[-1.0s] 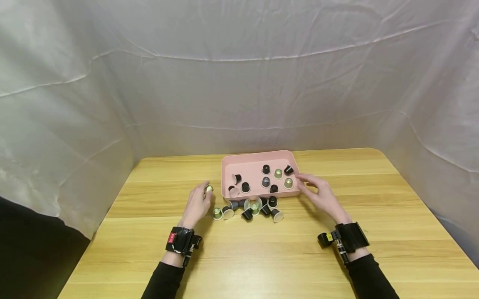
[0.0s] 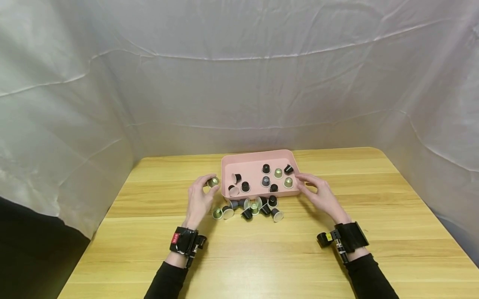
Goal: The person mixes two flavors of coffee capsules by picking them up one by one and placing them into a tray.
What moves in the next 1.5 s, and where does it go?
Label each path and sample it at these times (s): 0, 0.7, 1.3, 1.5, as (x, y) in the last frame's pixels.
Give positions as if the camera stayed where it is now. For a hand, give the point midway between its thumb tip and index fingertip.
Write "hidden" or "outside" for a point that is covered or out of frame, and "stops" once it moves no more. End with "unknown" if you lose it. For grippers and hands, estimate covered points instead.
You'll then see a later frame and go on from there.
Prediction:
green-gold coffee capsule: (214, 181) (225, 179) (227, 168) (228, 166)
left hand: (214, 182) (226, 180) (227, 168) (228, 165)

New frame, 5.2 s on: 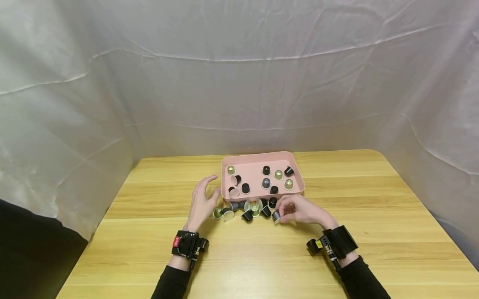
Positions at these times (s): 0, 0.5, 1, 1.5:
dark gray coffee capsule: (276, 217) (278, 213) (282, 206) (281, 200)
right hand: (280, 221) (279, 219) (277, 213) (274, 206)

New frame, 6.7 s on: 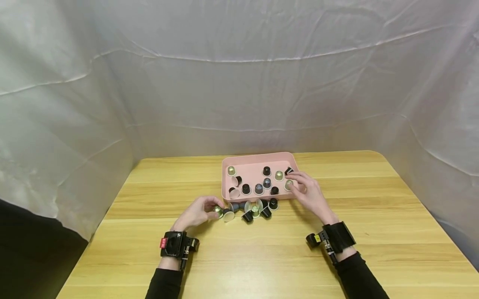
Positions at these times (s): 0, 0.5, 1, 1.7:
green-gold coffee capsule: (218, 210) (217, 206) (218, 196) (232, 176)
left hand: (219, 214) (217, 208) (220, 195) (236, 177)

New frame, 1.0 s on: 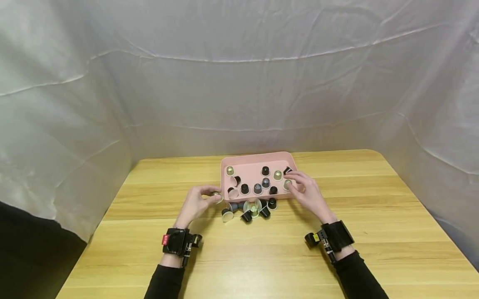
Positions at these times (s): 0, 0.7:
green-gold coffee capsule: (217, 196) (231, 176)
left hand: (218, 195) (234, 177)

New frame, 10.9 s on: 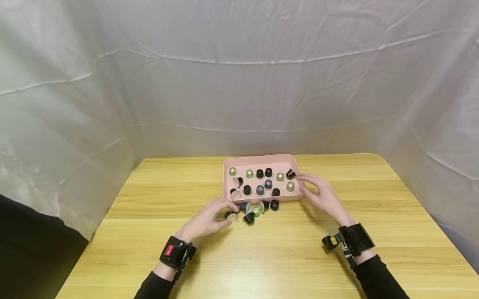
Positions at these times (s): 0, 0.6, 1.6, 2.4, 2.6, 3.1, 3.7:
black coffee capsule: (231, 217) (230, 219) (223, 222) (225, 216) (227, 212) (231, 194) (238, 180)
left hand: (232, 217) (231, 222) (226, 227) (229, 219) (231, 214) (236, 194) (242, 179)

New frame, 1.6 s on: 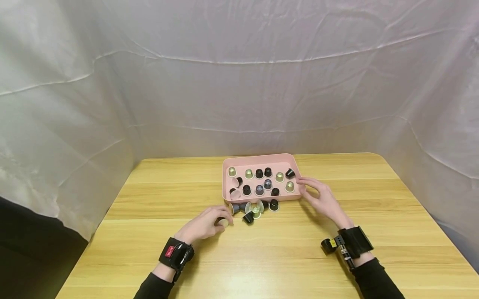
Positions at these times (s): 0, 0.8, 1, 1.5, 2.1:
black coffee capsule: (222, 222) (224, 216) (226, 212) (230, 194) (237, 180)
left hand: (226, 227) (229, 219) (231, 214) (235, 194) (242, 179)

